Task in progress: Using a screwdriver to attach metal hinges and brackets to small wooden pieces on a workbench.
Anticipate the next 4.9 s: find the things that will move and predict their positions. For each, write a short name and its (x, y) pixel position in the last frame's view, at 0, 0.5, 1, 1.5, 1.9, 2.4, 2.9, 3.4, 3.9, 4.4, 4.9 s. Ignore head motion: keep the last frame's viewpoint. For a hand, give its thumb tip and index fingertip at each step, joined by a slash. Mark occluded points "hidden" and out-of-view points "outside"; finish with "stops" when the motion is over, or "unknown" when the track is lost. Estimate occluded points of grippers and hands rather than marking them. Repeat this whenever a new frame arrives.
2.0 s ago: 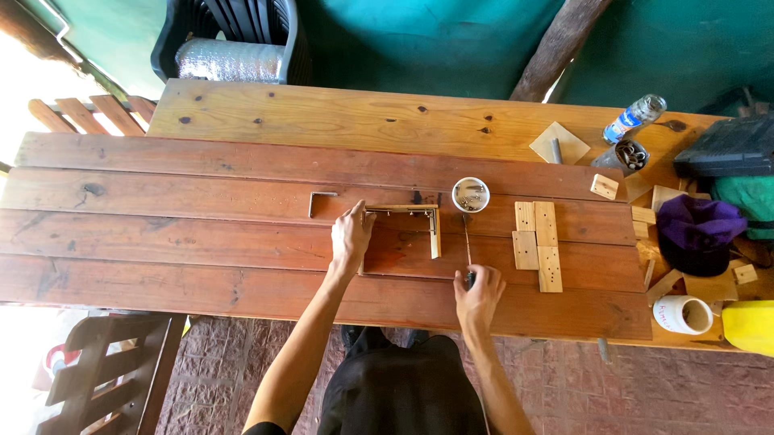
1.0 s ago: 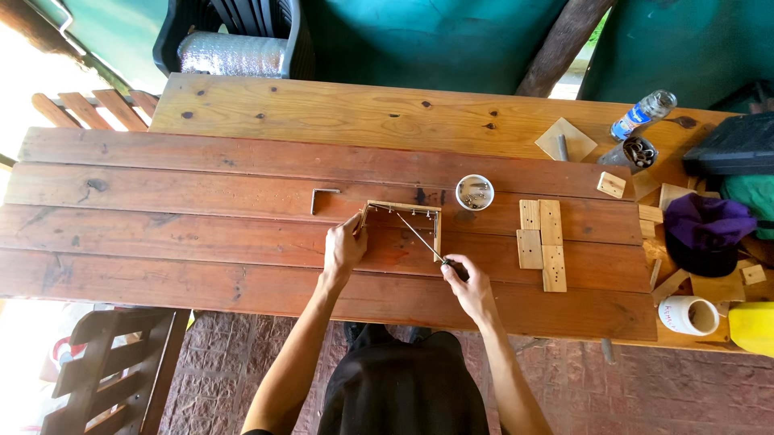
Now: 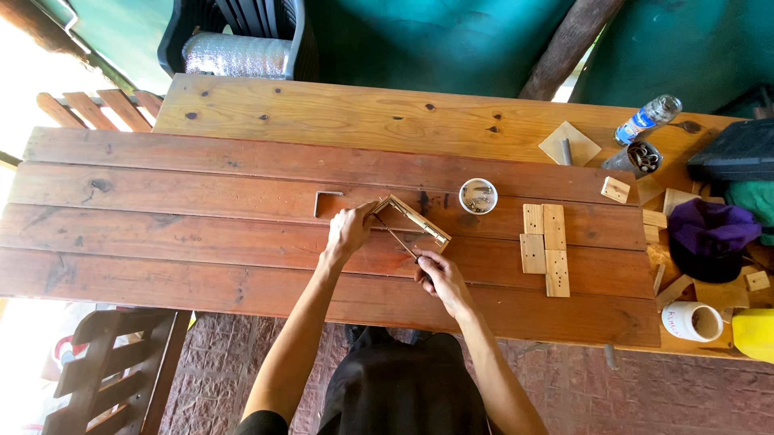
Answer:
right hand: (422, 259)/(413, 251) (417, 257)/(409, 250) (409, 260)/(404, 247) (412, 259)/(406, 252) (405, 261)/(410, 247) (411, 262)/(420, 246) (414, 262)/(421, 254) (415, 262)/(421, 258) (412, 262)/(418, 261) (419, 258)/(414, 269) (417, 261)/(413, 268)

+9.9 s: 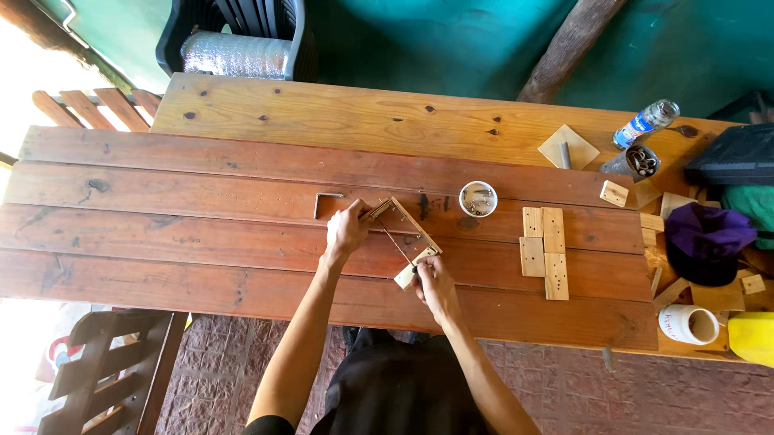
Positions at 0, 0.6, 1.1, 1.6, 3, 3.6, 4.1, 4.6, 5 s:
long screwdriver with black and green handle: (409, 260) (410, 258) (418, 259) (458, 265) (470, 271) stops
small metal screw: hidden hidden hidden hidden (401, 247) (432, 246) (479, 207) hidden hidden
left hand: (371, 218)/(370, 211) (370, 222)/(372, 205) (374, 216)/(375, 216) (371, 219)/(374, 217) (399, 252)/(388, 241) (396, 256)/(391, 241) (391, 261)/(393, 245) stops
right hand: (420, 265)/(417, 266) (414, 275)/(418, 264) (420, 279)/(426, 267) (455, 284)/(463, 273) (401, 252)/(404, 248) (431, 245)/(434, 242) (478, 209)/(480, 207) (477, 197)/(478, 195) (478, 197)/(479, 195)

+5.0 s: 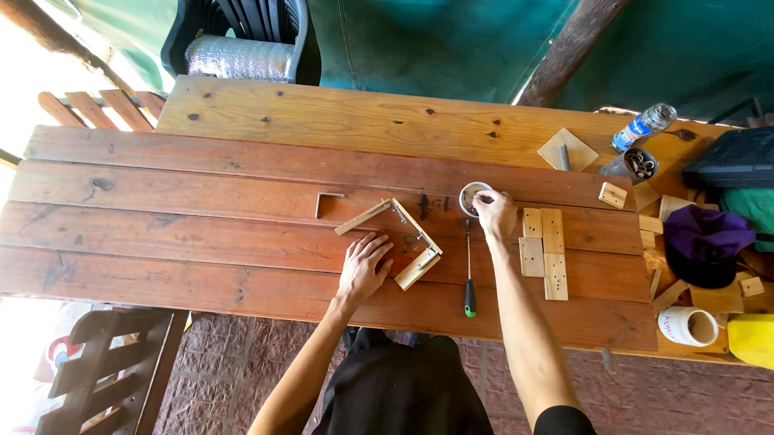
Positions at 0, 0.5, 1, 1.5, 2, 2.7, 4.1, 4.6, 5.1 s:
long screwdriver with black and green handle: (469, 272) (469, 272) (469, 272) (469, 265) (469, 265) (423, 260) (413, 254) stops
left hand: (390, 262)/(393, 245) (390, 261)/(393, 245) (390, 261)/(391, 245) (389, 261)/(391, 245) (388, 260)/(390, 242) (377, 213)/(367, 193) (370, 212)/(378, 202) stops
right hand: (477, 198)/(478, 196) (474, 207)/(475, 206) (461, 277)/(478, 272) (460, 283)/(474, 279) (461, 281)/(471, 278) (430, 277)/(427, 265) (423, 260)/(415, 251) (415, 257)/(412, 250) (422, 254)/(419, 255)

